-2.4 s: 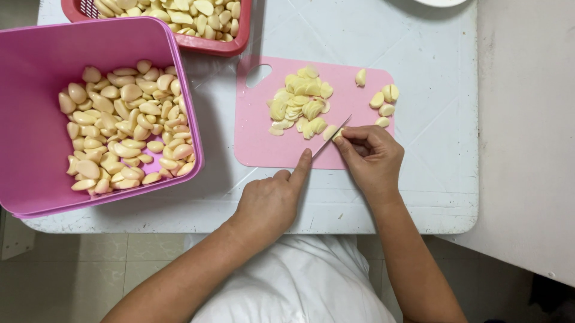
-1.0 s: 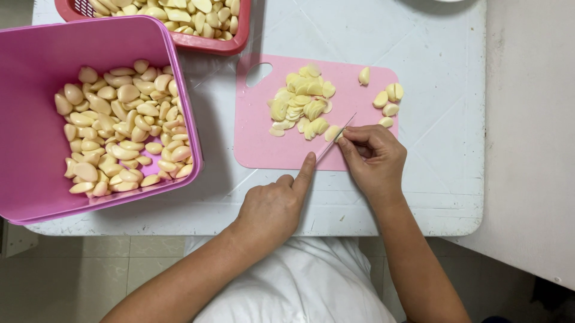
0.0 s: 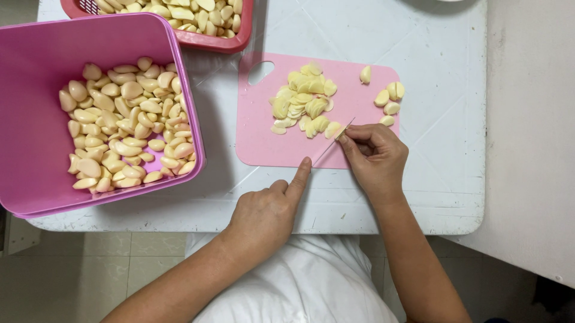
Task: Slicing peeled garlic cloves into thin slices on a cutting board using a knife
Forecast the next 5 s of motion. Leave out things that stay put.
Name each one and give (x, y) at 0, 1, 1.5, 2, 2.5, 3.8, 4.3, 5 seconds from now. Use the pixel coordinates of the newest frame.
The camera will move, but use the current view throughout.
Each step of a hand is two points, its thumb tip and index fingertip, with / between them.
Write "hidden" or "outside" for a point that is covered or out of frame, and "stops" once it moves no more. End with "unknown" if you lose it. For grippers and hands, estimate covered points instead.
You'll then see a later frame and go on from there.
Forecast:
small kitchen knife: (327, 148) (337, 136) (332, 141) (327, 148) stops
left hand: (286, 199)/(304, 162) (300, 183)/(318, 146) (290, 190)/(309, 151) (285, 198)/(305, 160) (291, 191)/(310, 155) (288, 195)/(307, 158) stops

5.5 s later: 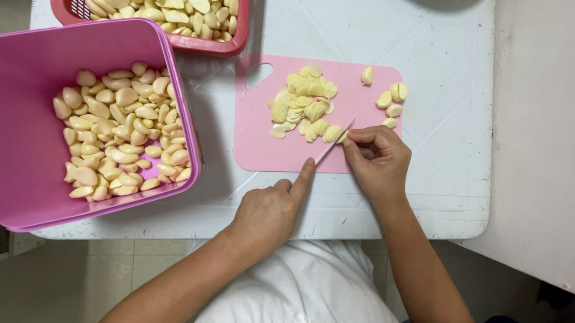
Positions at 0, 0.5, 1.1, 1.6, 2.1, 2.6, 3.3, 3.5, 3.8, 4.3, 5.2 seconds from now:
small kitchen knife: (329, 149) (328, 153) (331, 151) (333, 148) (333, 148) (338, 140) (331, 152) (327, 156) (330, 152) (333, 148) (334, 147)
left hand: (287, 199)/(309, 162) (283, 204)/(305, 166) (287, 202)/(310, 163) (286, 200)/(311, 161) (288, 198)/(310, 160) (299, 187)/(317, 152) (287, 202)/(307, 164) (280, 207)/(304, 169) (283, 202)/(307, 164) (287, 198)/(310, 161) (289, 197)/(310, 159)

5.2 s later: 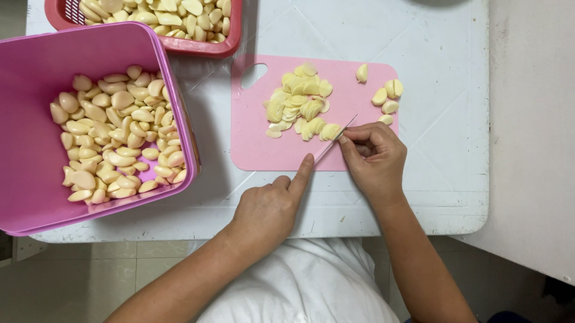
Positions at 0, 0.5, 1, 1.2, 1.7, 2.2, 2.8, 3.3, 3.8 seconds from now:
small kitchen knife: (330, 145) (328, 146) (327, 148) (324, 148) (318, 147) (313, 149) (318, 146) (316, 149) (320, 153)
peeled garlic clove: (341, 135) (340, 135) (340, 134) (337, 135) (341, 133) (215, 34) hidden hidden hidden
peeled garlic clove: (362, 73) (362, 73) (362, 73) (362, 73) (362, 73) (362, 73) (360, 74) (348, 134) (337, 140)
left hand: (287, 196)/(307, 158) (288, 194)/(306, 157) (286, 196)/(307, 159) (287, 191)/(303, 155) (283, 193)/(296, 155) (280, 194)/(297, 154) (282, 195)/(296, 157) (286, 190)/(295, 155) (287, 194)/(298, 162)
right hand: (342, 137)/(347, 134) (342, 137)/(346, 134) (341, 138)/(347, 134) (333, 141)/(345, 133) (338, 138)/(348, 125) (229, 25)/(225, 8) (358, 84)/(355, 70) (346, 146)/(351, 125) (339, 144)/(343, 135)

